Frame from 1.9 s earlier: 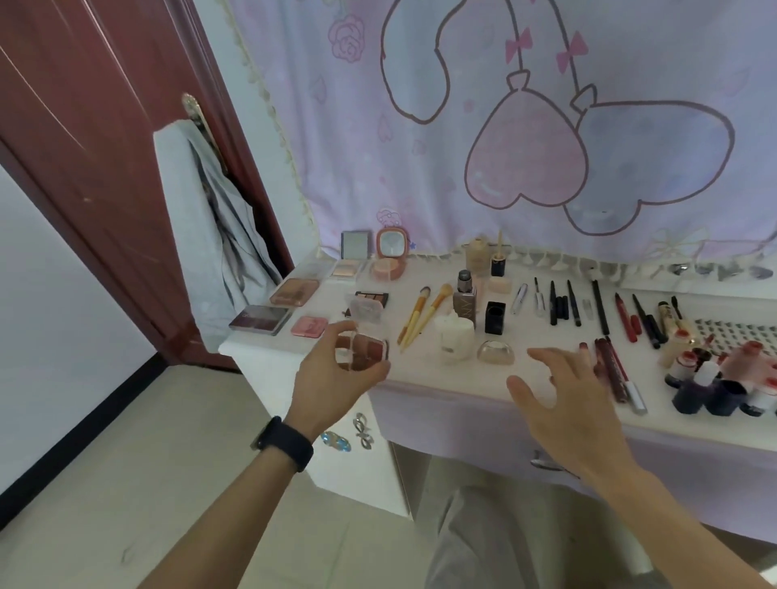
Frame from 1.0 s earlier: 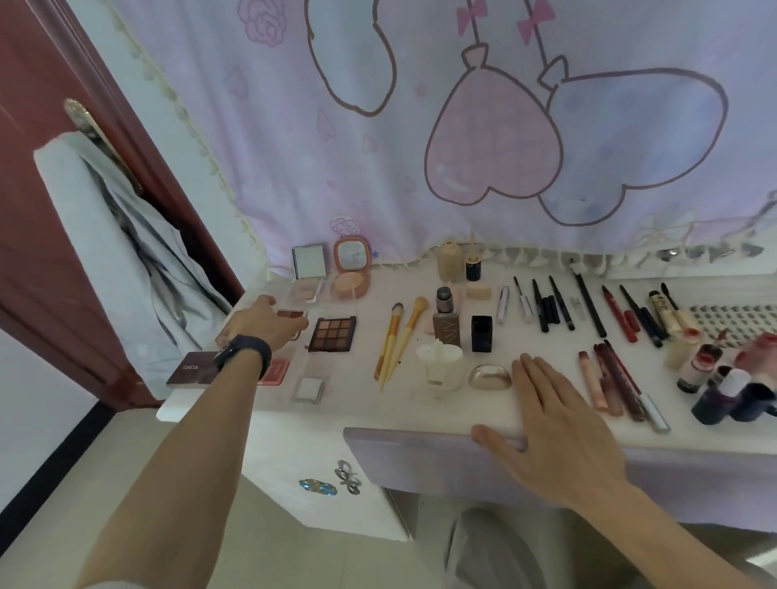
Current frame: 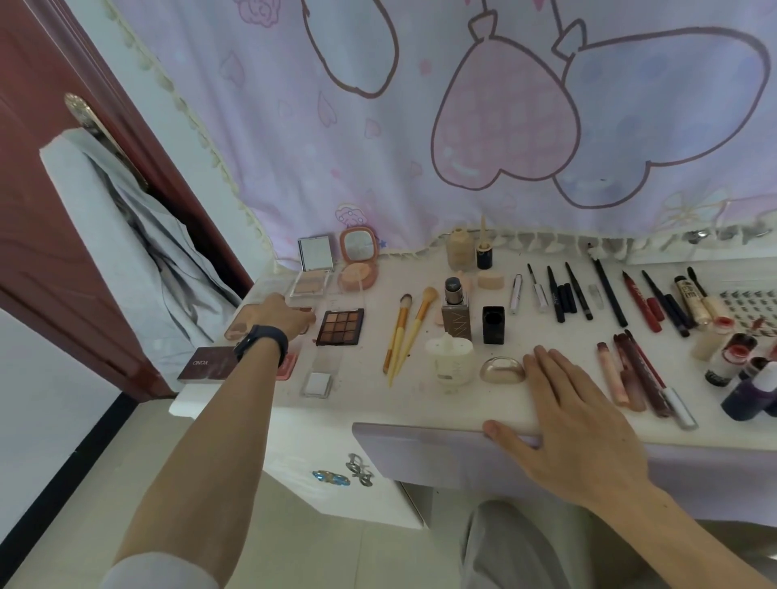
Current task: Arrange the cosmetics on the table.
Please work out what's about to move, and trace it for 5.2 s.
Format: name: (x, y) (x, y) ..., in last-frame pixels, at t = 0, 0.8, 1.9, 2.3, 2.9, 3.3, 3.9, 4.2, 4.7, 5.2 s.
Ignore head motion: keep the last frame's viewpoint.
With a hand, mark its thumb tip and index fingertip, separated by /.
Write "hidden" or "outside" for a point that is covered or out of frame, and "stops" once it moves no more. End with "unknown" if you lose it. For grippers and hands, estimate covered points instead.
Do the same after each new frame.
pink blush compact: (289, 363) hidden (510, 385) (647, 440) (672, 452) (654, 458) (639, 455) (629, 445) (634, 433) (620, 414)
left hand: (313, 315)/(287, 303) (287, 359)/(272, 345) (533, 421)/(483, 326) (700, 502)/(629, 391) (687, 470)/(661, 438) (658, 458)/(650, 450) (658, 448)/(636, 433) (642, 439)/(625, 423) (650, 430)/(643, 423) (635, 405)/(636, 410)
right hand: (489, 420)/(535, 368) (494, 420)/(529, 348) (612, 393)/(565, 385) (698, 464)/(659, 427) (697, 483)/(714, 460) (647, 512)/(654, 421) (665, 486)/(645, 414) (673, 484)/(632, 434) (663, 460)/(651, 422) (657, 441)/(632, 403)

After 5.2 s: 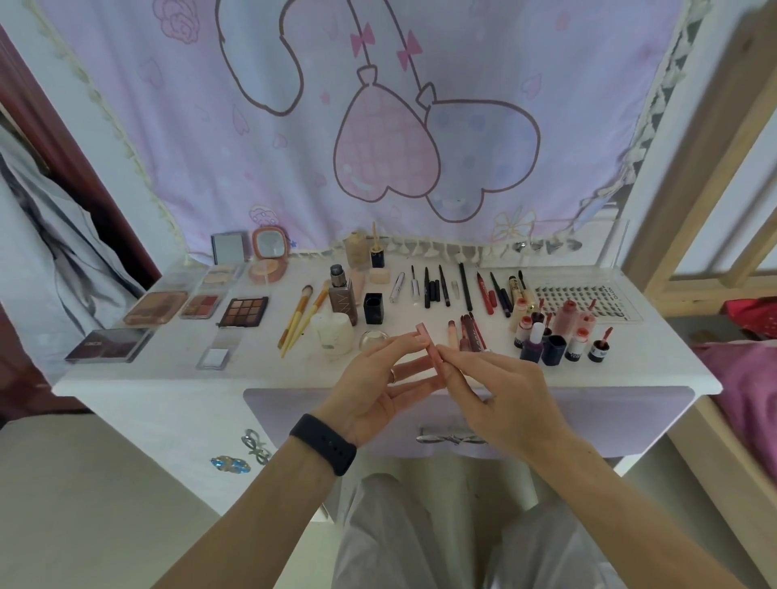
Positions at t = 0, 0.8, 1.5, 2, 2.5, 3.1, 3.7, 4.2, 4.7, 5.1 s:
pink blush compact: (432, 352) (429, 337) (408, 371) (371, 391) (252, 375) (169, 334) (179, 342) stops
left hand: (434, 340)/(437, 345) (425, 325)/(432, 329) (399, 348)/(408, 342) (382, 407)/(382, 359) (274, 382)/(258, 346) (180, 335)/(177, 343) (192, 336)/(168, 333) (119, 340)/(95, 332) (142, 348)/(105, 342) (134, 355)/(73, 349)
right hand: (446, 364)/(437, 343) (455, 344)/(448, 326) (447, 337)/(438, 333) (402, 354)/(394, 352) (383, 366)/(393, 330) (367, 382)/(408, 351) stops

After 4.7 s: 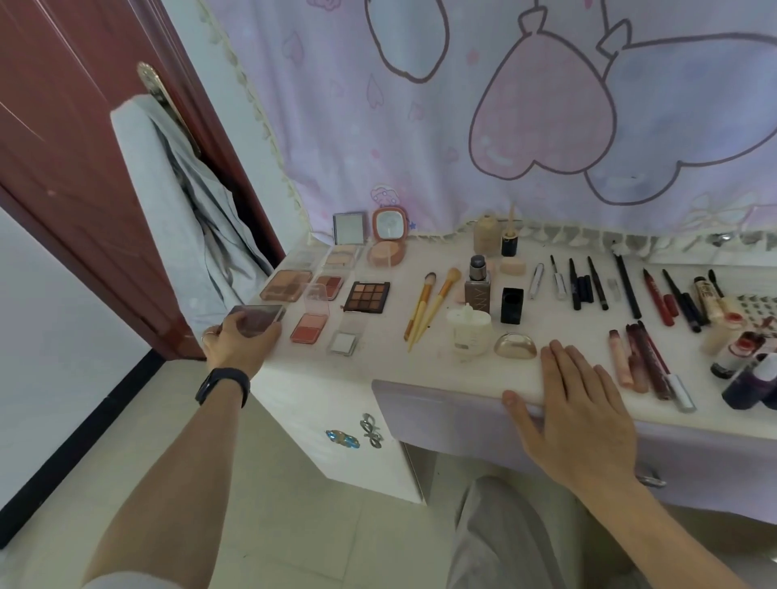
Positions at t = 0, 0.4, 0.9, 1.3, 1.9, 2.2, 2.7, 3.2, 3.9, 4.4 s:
dark rectangular mirrored powder compact: (256, 319) (244, 329) (304, 311) (608, 409) (676, 431) (685, 440) (660, 422) (680, 402) (649, 375) (634, 374)
left hand: (279, 326)/(248, 316) (273, 333)/(225, 322) (368, 332)/(309, 285) (632, 472)/(598, 344) (724, 516)/(660, 354) (744, 531)/(674, 359) (692, 425)/(606, 343) (662, 364)/(628, 385) (661, 374)/(645, 366) (618, 353)/(634, 362)
right hand: (513, 394)/(555, 356) (513, 395)/(555, 355) (522, 391)/(552, 349) (631, 403)/(610, 380) (686, 440)/(654, 433) (682, 449)/(652, 424) (687, 432)/(654, 405) (681, 410)/(660, 375) (684, 378)/(636, 393) (664, 360)/(625, 388)

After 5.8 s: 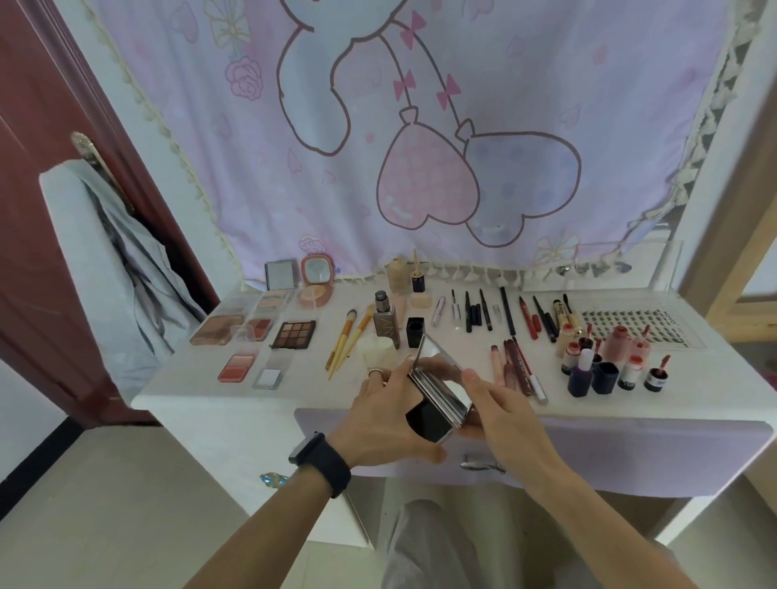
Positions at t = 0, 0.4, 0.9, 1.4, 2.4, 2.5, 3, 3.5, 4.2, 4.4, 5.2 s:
dark rectangular mirrored powder compact: (435, 401) (363, 411) (165, 378) (177, 376) stops
brown contour palette with pinkish lid: (217, 329) (217, 329) (217, 329) (217, 329) (217, 329) (217, 329) (226, 328) (227, 326) (278, 276) (347, 321) (487, 394)
left hand: (443, 449)/(427, 360) (381, 458)/(361, 364) (204, 383)/(170, 366) (205, 380)/(144, 362) (201, 309)/(163, 313) (212, 303)/(187, 307) (245, 322)/(222, 326) (244, 316)/(222, 324) (287, 263)/(274, 247) (360, 323)/(349, 285) (511, 426)/(462, 349)
right hand: (467, 370)/(438, 390) (441, 379)/(429, 375) (397, 395)/(437, 350) (401, 409)/(446, 375) (410, 375)/(444, 355) (403, 382)/(444, 362) (403, 393)/(446, 366) (402, 392)/(445, 364) (401, 387)/(436, 345) (420, 370)/(435, 343) (518, 414)/(499, 417)

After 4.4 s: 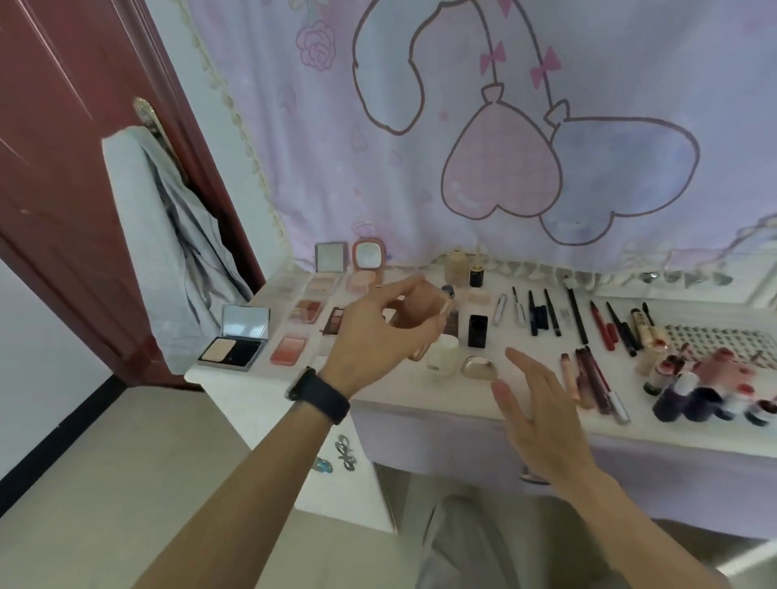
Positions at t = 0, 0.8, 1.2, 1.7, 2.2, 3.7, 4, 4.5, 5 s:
brown contour palette with pinkish lid: (424, 318) (577, 414) (590, 424) (579, 408) (592, 432) (549, 409) (550, 412) (541, 418) (500, 423)
left hand: (438, 322)/(425, 279) (613, 456)/(550, 361) (584, 391)/(549, 387) (580, 388)/(550, 398) (602, 441)/(595, 422) (531, 392)/(557, 395) (591, 443)/(547, 381) (558, 453)/(530, 362) (524, 460)/(491, 367)
right hand: (498, 377)/(506, 347) (613, 441)/(588, 439) (628, 469)/(621, 438) (623, 448)/(619, 416) (595, 491)/(602, 432) (625, 368)/(595, 363) (626, 362)/(596, 360) (619, 373)/(587, 370) (575, 385)/(538, 377)

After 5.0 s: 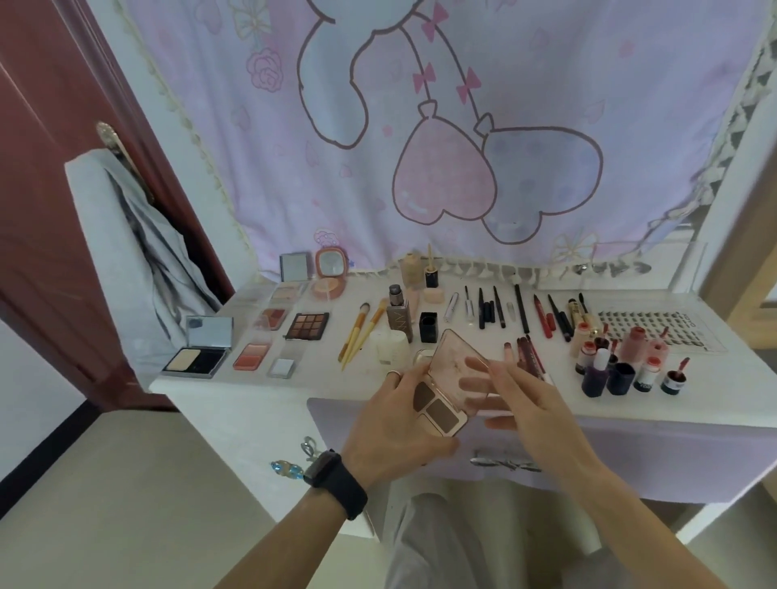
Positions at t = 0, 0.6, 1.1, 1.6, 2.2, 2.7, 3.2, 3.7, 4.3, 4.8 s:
brown contour palette with pinkish lid: (438, 406) (229, 325) (191, 269) (223, 289) (234, 311) stops
small clear plastic box: (255, 293) (255, 293) (255, 293) (255, 293) hidden hidden hidden (265, 285) (264, 232) (334, 304)
left hand: (459, 437)/(431, 356) (262, 335)/(223, 300) (220, 269)/(191, 271) (245, 285)/(211, 284) (249, 321)/(223, 312) (254, 292)/(221, 286) (269, 281)/(251, 284) (278, 287)/(256, 285) (278, 233)/(262, 222) (350, 298)/(336, 277)
right hand: (495, 363)/(467, 360) (409, 384)/(452, 333) (404, 379)/(450, 331) (403, 374)/(449, 332) (401, 373)/(447, 332) (398, 374)/(448, 336) (399, 378)/(454, 351) (396, 372)/(447, 333) (397, 371)/(445, 329) (407, 367)/(444, 330)

